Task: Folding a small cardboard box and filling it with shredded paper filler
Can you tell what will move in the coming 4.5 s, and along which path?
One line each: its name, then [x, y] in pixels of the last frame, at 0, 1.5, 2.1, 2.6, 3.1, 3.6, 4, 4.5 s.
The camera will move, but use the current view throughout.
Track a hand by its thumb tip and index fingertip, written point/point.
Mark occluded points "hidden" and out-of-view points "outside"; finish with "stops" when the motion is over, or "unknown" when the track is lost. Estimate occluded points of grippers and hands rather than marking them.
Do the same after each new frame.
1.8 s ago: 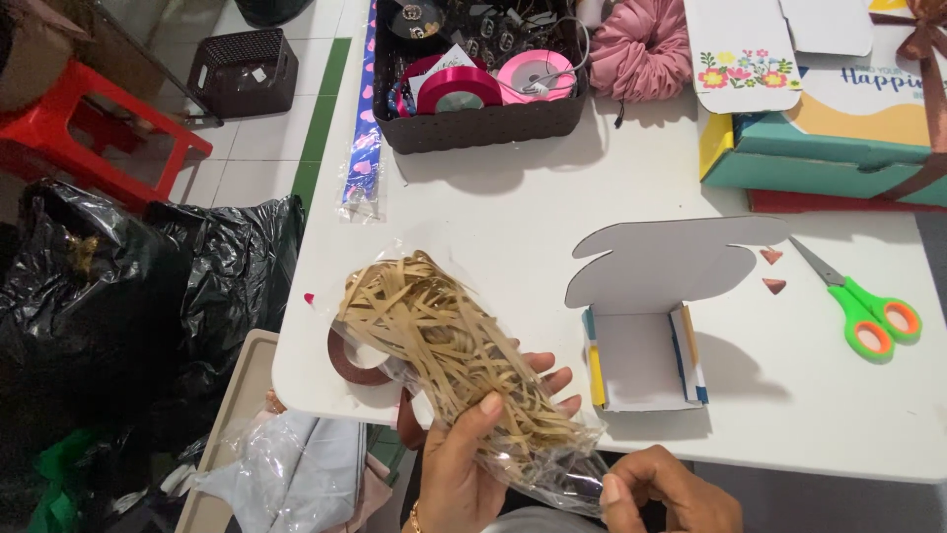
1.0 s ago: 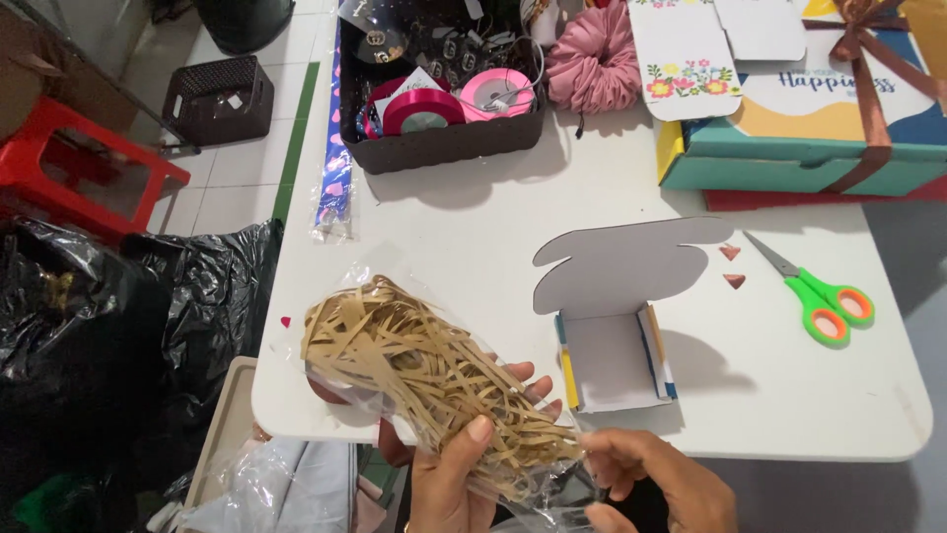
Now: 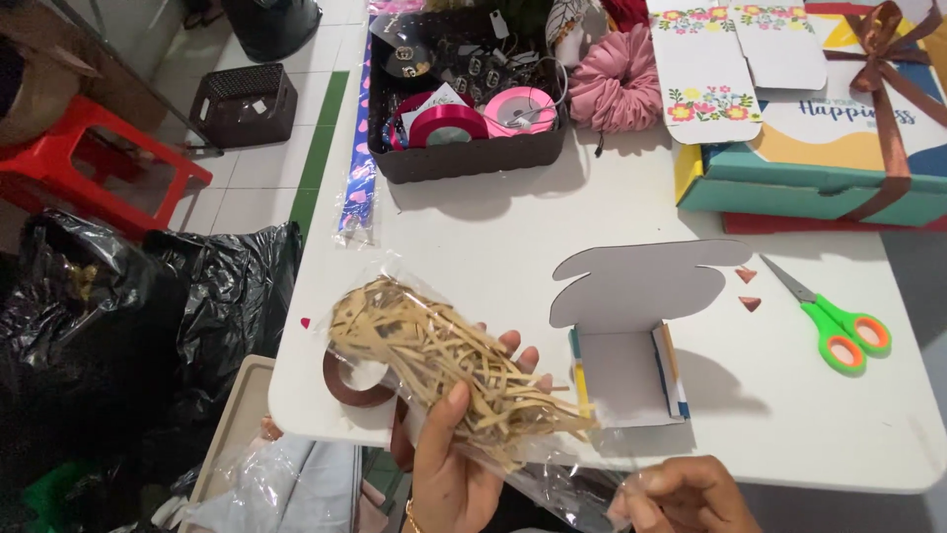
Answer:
clear plastic bag of shredded paper: [451, 382] [429, 368] [440, 367] [440, 370] [458, 377] [456, 369] [471, 378] [469, 385]
left hand: [460, 389]/[477, 334] [453, 375]/[457, 326] [463, 377]/[468, 329] [474, 384]/[466, 332] [503, 398]/[464, 336] [473, 400]/[488, 344] [477, 397]/[501, 348] [461, 377]/[467, 335]
right hand: [633, 498]/[650, 493] [556, 456]/[584, 418] [564, 435]/[581, 418] [561, 447]/[564, 442] [572, 447]/[582, 439] [561, 449]/[581, 450] [561, 451]/[570, 420] [586, 463]/[599, 454]

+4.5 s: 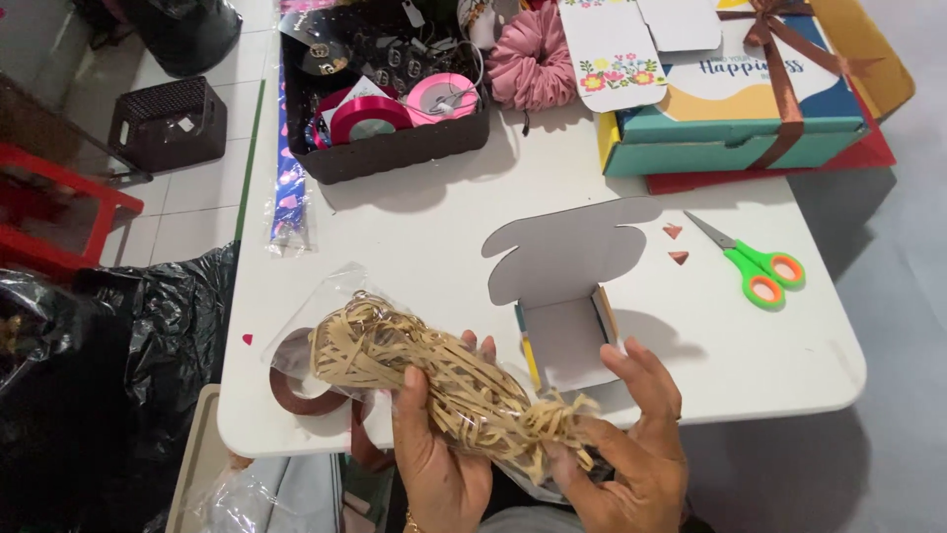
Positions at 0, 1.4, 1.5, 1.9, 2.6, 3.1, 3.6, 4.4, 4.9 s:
clear plastic bag of shredded paper: [422, 378] [445, 348] [440, 347] [426, 345] [425, 340] [416, 339] [407, 341] [417, 337] [475, 293]
left hand: [412, 370]/[417, 329] [432, 352]/[431, 346] [424, 350]/[416, 339] [403, 347]/[380, 328] [391, 340]/[375, 323] [448, 342]/[408, 329] [422, 336]/[364, 309] [428, 337]/[383, 315] [482, 386]/[464, 332]
right hand: [543, 435]/[555, 424] [578, 358]/[597, 319] [573, 353]/[589, 318] [595, 332]/[588, 312] [616, 356]/[630, 269] [562, 347]/[529, 308] [578, 352]/[563, 330] [608, 338]/[597, 313] [623, 325]/[619, 301]

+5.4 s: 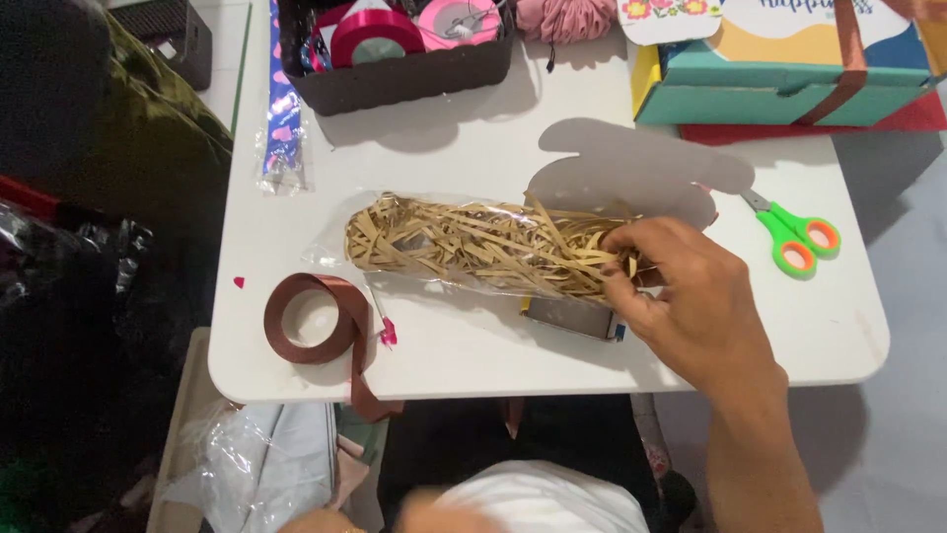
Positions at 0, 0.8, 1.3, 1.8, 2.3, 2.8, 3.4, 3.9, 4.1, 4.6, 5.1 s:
clear plastic bag of shredded paper: [466, 244] [466, 245] [462, 245] [467, 246] [430, 246] [430, 227] [449, 226] [403, 228] [407, 206] [400, 216] [410, 215]
small cardboard box with open lid: [595, 249] [595, 249] [595, 249] [595, 249] [595, 249] [595, 249] [595, 249] [595, 249] [595, 249] [629, 233] [626, 229]
handful of tan shredded paper: hidden hidden hidden hidden [605, 252] [662, 244] [613, 239] [626, 230] [613, 227] [594, 250] [579, 240]
left hand: [529, 396]/[503, 335] [497, 389]/[480, 309] [447, 263]/[473, 219] [498, 280]/[516, 220] [483, 245]/[510, 221] [495, 227]/[520, 200] [534, 254]/[548, 196] [484, 220]/[512, 199] [507, 221]/[531, 183] [505, 262]/[519, 213] [499, 256]/[520, 228]
right hand: [620, 269]/[611, 253] [616, 282]/[607, 250] [642, 279]/[632, 237] [653, 281]/[623, 213] [607, 299]/[605, 240] [676, 270]/[682, 242] [592, 274]/[592, 227] [632, 246]/[628, 226] [613, 246]/[607, 212] [637, 286]/[591, 256] [557, 279]/[571, 250]

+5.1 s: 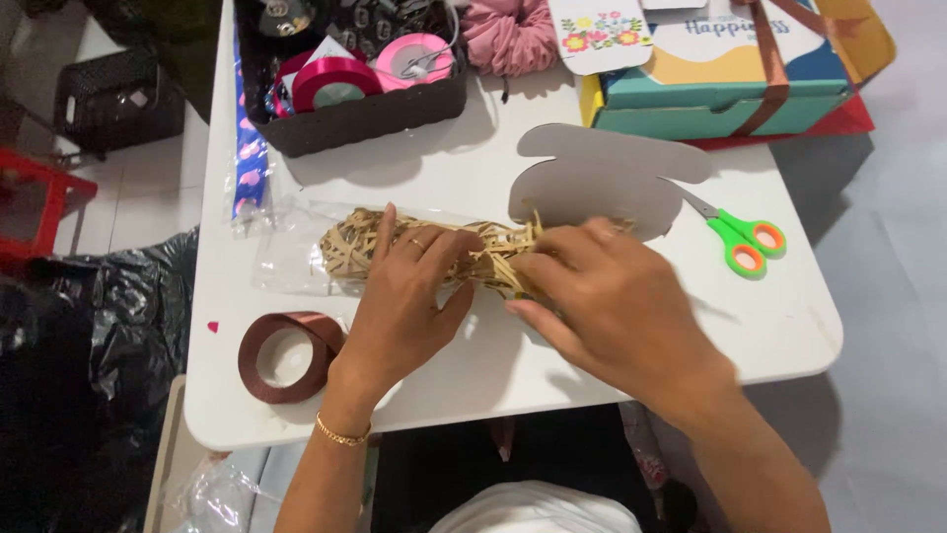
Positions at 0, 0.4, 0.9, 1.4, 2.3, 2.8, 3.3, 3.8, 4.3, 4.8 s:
clear plastic bag of shredded paper: [373, 249] [374, 250] [335, 256] [344, 255] [344, 255] [325, 273] [344, 268] [331, 274] stops
handful of tan shredded paper: [533, 259] [530, 262] [560, 266] [558, 269] [556, 254] [572, 251] [554, 260] [580, 257] [607, 259] [642, 251]
left hand: [463, 281]/[479, 253] [479, 285]/[492, 252] [452, 263]/[453, 226] [446, 251]/[452, 222] [437, 246]/[449, 225] [417, 245]/[428, 223] [493, 273]/[497, 237] [461, 265]/[476, 246] [437, 264]/[475, 245] [421, 273]/[465, 248]
right hand: [516, 298]/[526, 270] [524, 271]/[515, 260] [622, 254]/[627, 238] [583, 298]/[575, 273] [570, 259]/[564, 234] [612, 248]/[583, 220] [547, 280]/[547, 224] [607, 262]/[582, 231] [635, 254]/[616, 218] [679, 238]/[666, 201]

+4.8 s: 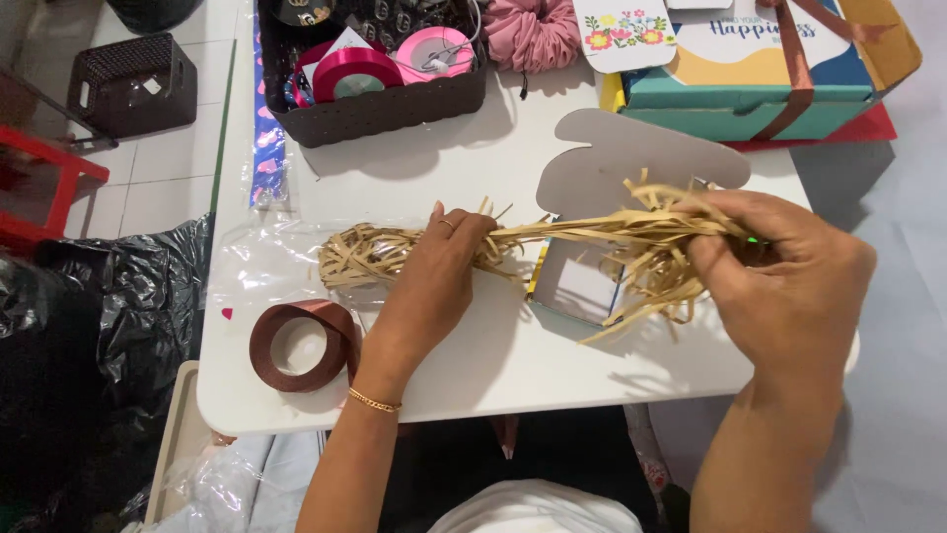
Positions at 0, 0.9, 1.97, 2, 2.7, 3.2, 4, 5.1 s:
clear plastic bag of shredded paper: [355, 258] [339, 265] [337, 259] [338, 259] [341, 256] [341, 256] [300, 241] [347, 232]
small cardboard box with open lid: [599, 244] [599, 244] [599, 244] [599, 244] [627, 249] [634, 247] [663, 261] [664, 262]
handful of tan shredded paper: [669, 249] [603, 238] [573, 262] [575, 262] [573, 264] [581, 280] [618, 298] [618, 304]
left hand: [440, 264]/[486, 241] [423, 253]/[452, 229] [424, 236]/[448, 200] [427, 240]/[453, 202] [537, 281]/[565, 197] [504, 265]/[490, 273] [475, 220]/[458, 207] [485, 244]/[496, 238]
right hand: [708, 237]/[696, 199] [656, 248]/[624, 212] [644, 295]/[604, 257] [654, 291]/[611, 252] [573, 305]/[569, 292] [602, 303]/[611, 313] [686, 323]/[642, 331] [645, 313]/[634, 313]

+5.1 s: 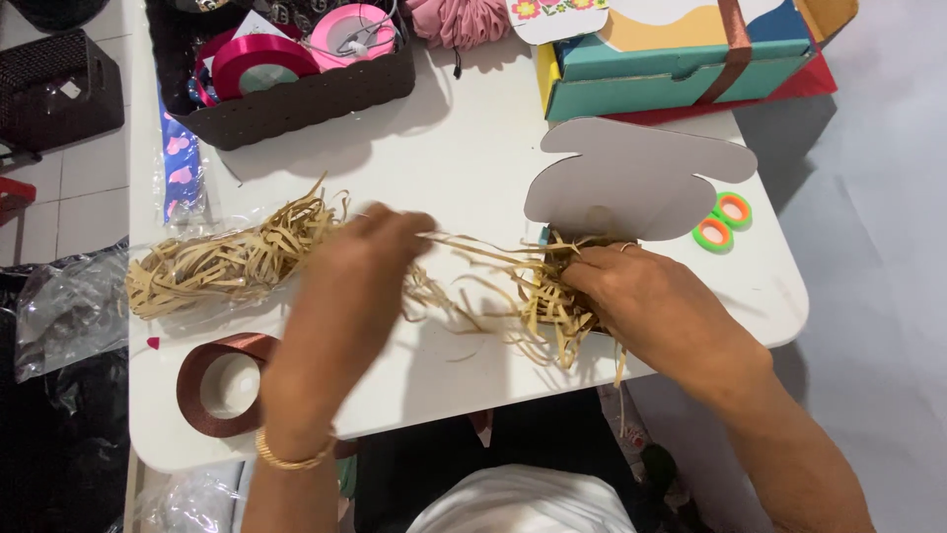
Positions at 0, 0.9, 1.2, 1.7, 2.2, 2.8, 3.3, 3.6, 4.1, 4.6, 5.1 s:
handful of tan shredded paper: [567, 292] [579, 283] [593, 287] [588, 284] [595, 286] [577, 290] [572, 289] [578, 286] [589, 287] stops
single tan paper strip: hidden hidden hidden hidden hidden [506, 267] [287, 156] [427, 183] stops
left hand: [415, 246]/[426, 238] [376, 236]/[378, 237] [353, 226]/[346, 220] [493, 255]/[481, 223] [539, 294]/[530, 232] [468, 263]/[466, 276] [254, 165]/[268, 178] [417, 239]/[381, 205] [576, 297]/[546, 223] [551, 263]/[542, 274] [523, 291]/[521, 252]
right hand: [594, 298]/[583, 299] [568, 273]/[557, 253] [609, 286]/[580, 261] [613, 301]/[567, 274] [606, 301]/[606, 218] [591, 293]/[563, 264] [603, 290]/[587, 283] [586, 311]/[566, 256] [616, 284]/[576, 246] [631, 274]/[608, 258] [605, 314]/[568, 293]

